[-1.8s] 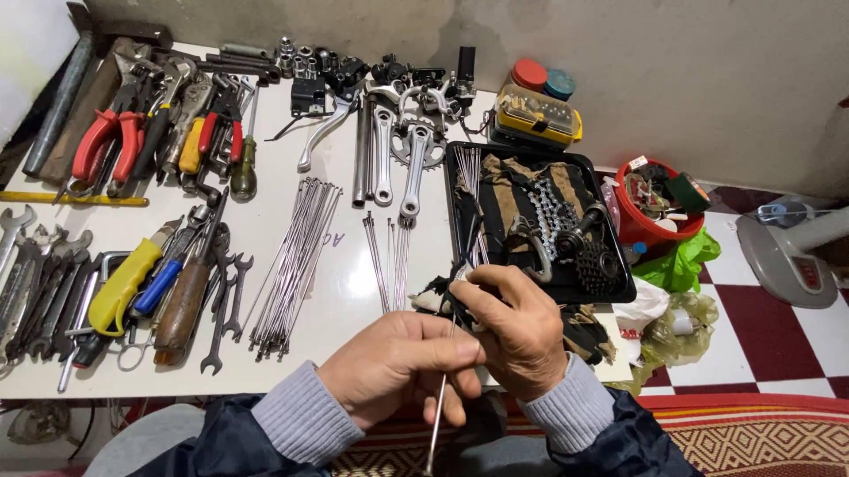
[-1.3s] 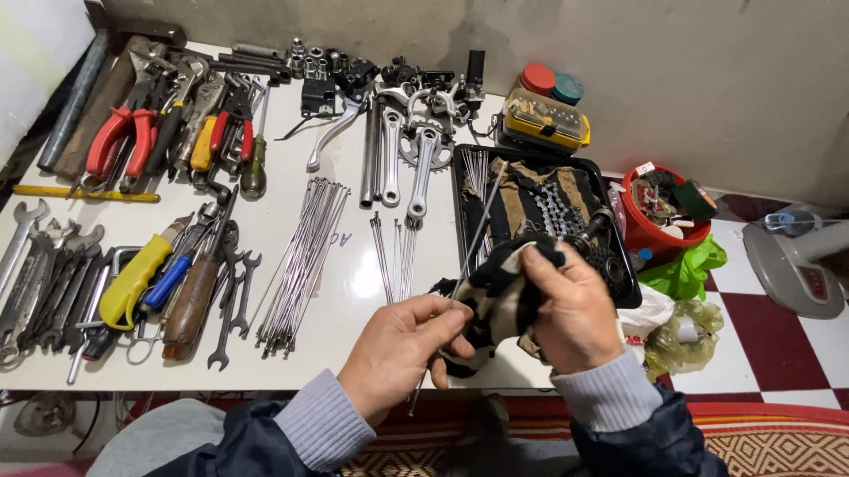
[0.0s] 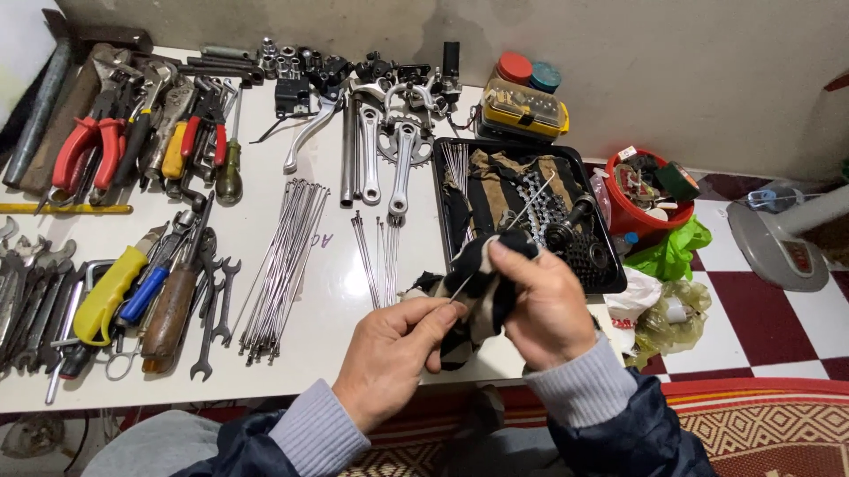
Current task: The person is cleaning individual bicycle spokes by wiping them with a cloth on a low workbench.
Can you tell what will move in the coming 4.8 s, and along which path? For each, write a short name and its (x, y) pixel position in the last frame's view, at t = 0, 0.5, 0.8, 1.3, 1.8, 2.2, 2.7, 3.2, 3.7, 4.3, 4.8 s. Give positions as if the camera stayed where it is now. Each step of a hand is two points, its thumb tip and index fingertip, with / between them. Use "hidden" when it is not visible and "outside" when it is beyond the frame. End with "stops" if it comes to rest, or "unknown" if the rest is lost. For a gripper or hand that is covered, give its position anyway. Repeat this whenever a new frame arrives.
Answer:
black and beige striped cloth: (478, 291) (493, 284) (469, 302) (496, 285) (506, 287) (502, 299) (512, 279) (480, 294) (502, 276) (476, 293) (476, 307)
thin metal bicycle spoke: (475, 272) (480, 281) (476, 265) (475, 271) (475, 282) (475, 276) (475, 284) (479, 278) (482, 296) (495, 254) (519, 228)
left hand: (453, 317)/(468, 317) (450, 328)/(458, 314) (443, 316)/(449, 301) (433, 323)/(441, 307) (427, 328)/(436, 312) (416, 312)/(421, 305) (430, 337)/(444, 320) (440, 330)/(455, 317) (443, 356)/(457, 338) (444, 342)/(456, 326) (442, 336)/(453, 327)
right hand: (500, 251)/(495, 256) (530, 233)/(526, 245) (475, 275)/(476, 278) (545, 228)/(534, 226) (564, 221)/(557, 227) (552, 224)/(557, 234) (597, 212)/(579, 210) (507, 248)/(497, 252) (551, 216)/(537, 211) (503, 245)/(496, 250) (480, 285)/(474, 284)

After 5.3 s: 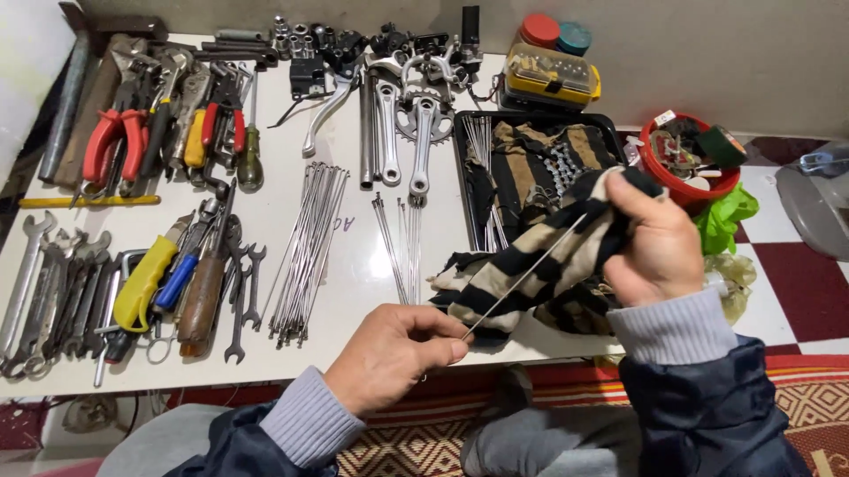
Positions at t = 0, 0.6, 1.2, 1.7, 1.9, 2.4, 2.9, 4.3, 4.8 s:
black and beige striped cloth: (537, 262) (494, 295) (506, 281) (498, 282) (498, 282) (503, 282) (507, 282) (461, 279) (474, 286)
thin metal bicycle spoke: (515, 285) (520, 234) (330, 263) (302, 256) (300, 257) hidden hidden hidden hidden
thin metal bicycle spoke: hidden hidden hidden hidden hidden hidden (398, 289) (446, 235) (490, 235)
left hand: (461, 357)/(467, 344) (457, 335)/(460, 323) (356, 344)/(356, 336) (278, 320)/(275, 318) (275, 314)/(270, 313) (361, 319)/(343, 328) (401, 318)/(381, 336) (437, 308)/(448, 293) (457, 319)/(465, 317)
right hand: (616, 182)/(614, 178) (495, 274)/(496, 280) (537, 237)/(530, 235) (526, 241)/(518, 238) (526, 241)/(522, 239) (539, 228)/(532, 234) (541, 233)/(532, 241) (510, 266)/(453, 271) (477, 282)/(468, 277)

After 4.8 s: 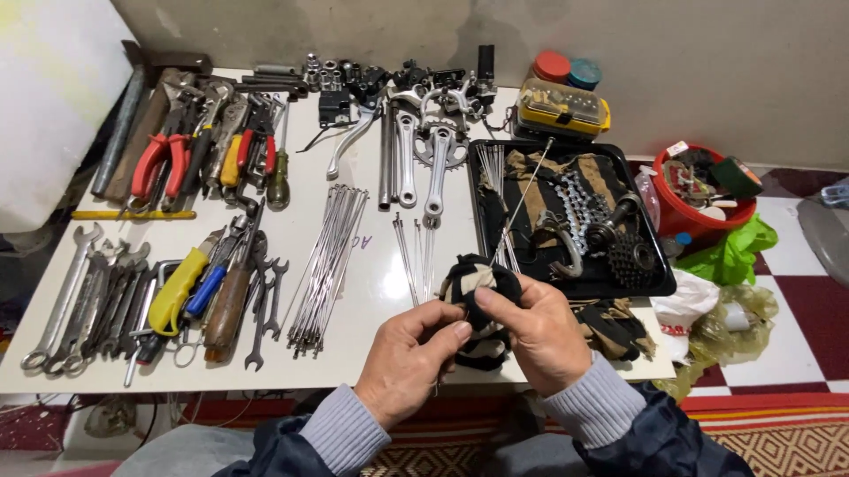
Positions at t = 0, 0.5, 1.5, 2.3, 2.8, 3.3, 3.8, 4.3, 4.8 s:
black and beige striped cloth: (480, 302) (503, 268) stops
thin metal bicycle spoke: (496, 254) (504, 302) (499, 313) (505, 289) (509, 313) (506, 311) (503, 314) stops
left hand: (464, 333)/(472, 332) (470, 362)/(476, 357) (474, 365)/(480, 366) (456, 357)/(470, 360) (470, 373)/(474, 381) (470, 384)/(465, 376) (468, 382)/(468, 378) (472, 366)/(479, 379) (473, 385)/(465, 381)
right hand: (483, 298)/(475, 294) (574, 218)/(565, 217) (547, 239)/(540, 232) (586, 220)/(574, 216) (590, 221)/(580, 217) (586, 221)/(579, 218) (577, 223)/(567, 221) (577, 224)/(566, 221) (570, 227)/(559, 224)

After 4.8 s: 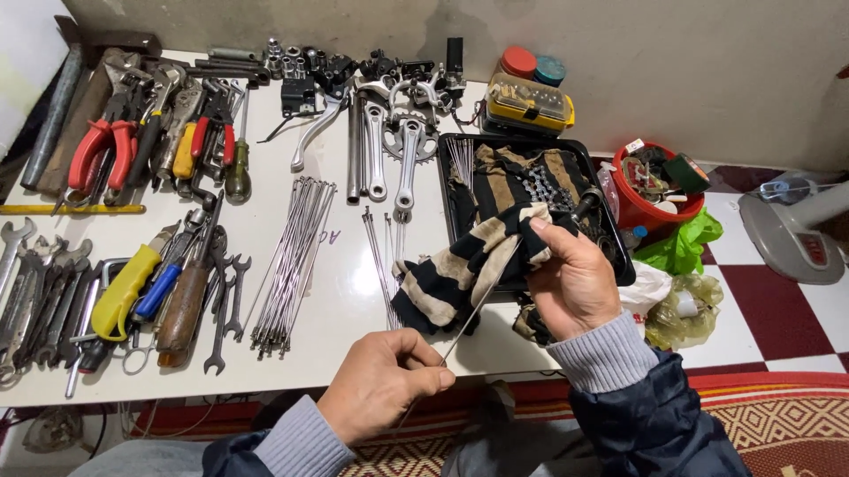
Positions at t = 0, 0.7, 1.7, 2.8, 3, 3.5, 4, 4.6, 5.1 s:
black and beige striped cloth: (471, 268) (462, 269) (470, 268) (457, 278) (445, 285) (471, 260) (457, 277) (441, 290) (468, 258)
thin metal bicycle spoke: (472, 314) (460, 330) (467, 305) (455, 285) (466, 261) (470, 295) (476, 264) (472, 261) (466, 284)
left hand: (447, 382)/(439, 378) (444, 375)/(452, 378) (438, 356)/(437, 359) (431, 336)/(431, 337) (433, 327)/(430, 329) (434, 343)/(443, 335) (431, 329)/(436, 318) (426, 327)/(428, 317) (428, 335)/(432, 326)
right hand: (541, 225)/(531, 221) (530, 225)/(517, 216) (544, 223)/(532, 218) (484, 258)/(475, 248) (463, 277)/(461, 271) (550, 213)/(538, 210) (488, 256)/(472, 243) (447, 297)/(443, 294) (540, 217)/(530, 212)

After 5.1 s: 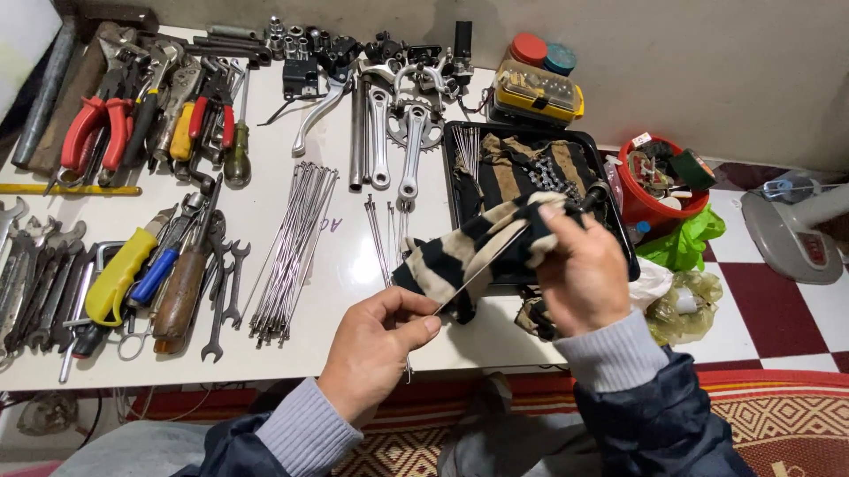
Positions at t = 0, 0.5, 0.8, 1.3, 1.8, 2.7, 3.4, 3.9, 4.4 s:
black and beige striped cloth: (475, 252) (472, 264) (482, 249) (464, 272) (437, 280) (456, 250) (456, 264) (474, 256) (488, 251)
thin metal bicycle spoke: (472, 278) (472, 284) (483, 289) (428, 290) (488, 343) (445, 332) (471, 301) (470, 301) (477, 310)
left hand: (433, 329)/(437, 320) (441, 323)/(456, 320) (443, 334)/(456, 331) (423, 302)/(429, 287) (480, 330)/(489, 357) (467, 365)/(466, 370) (460, 348)/(479, 356) (453, 338)/(458, 333) (460, 359)/(454, 357)
right hand: (550, 211)/(540, 206) (518, 239)/(503, 223) (568, 210)/(556, 210) (478, 276)/(474, 260) (465, 342)/(465, 285) (500, 262)/(496, 244) (500, 255)/(513, 246) (530, 246)/(542, 231) (548, 228)/(561, 220)

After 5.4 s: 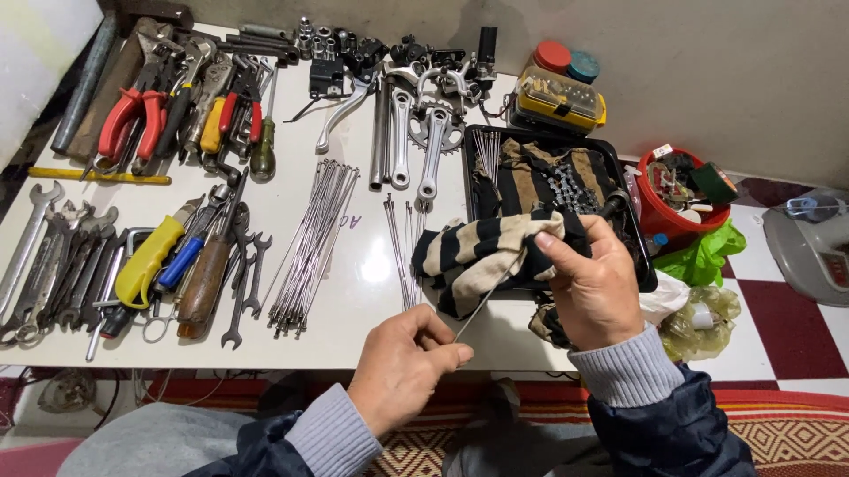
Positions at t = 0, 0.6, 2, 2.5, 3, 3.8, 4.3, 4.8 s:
black and beige striped cloth: (494, 254) (507, 247) (511, 249) (512, 251) (509, 275) (475, 281) (484, 242) (477, 247)
thin metal bicycle spoke: (480, 305) (491, 303) (495, 295) (493, 292) (487, 286) (479, 281) (484, 307) (480, 297)
left hand: (462, 358)/(449, 357) (459, 361)/(450, 359) (456, 344)/(451, 350) (455, 343)/(449, 348) (438, 331)/(433, 338) (460, 320)/(457, 323) (471, 337)/(471, 341) (464, 326)/(471, 330)
right hand: (548, 243)/(559, 224) (576, 228)/(584, 207) (580, 224)/(590, 207) (589, 217)/(586, 197) (580, 239)/(583, 226) (498, 264)/(510, 247) (558, 224)/(568, 214) (538, 234)/(549, 222)

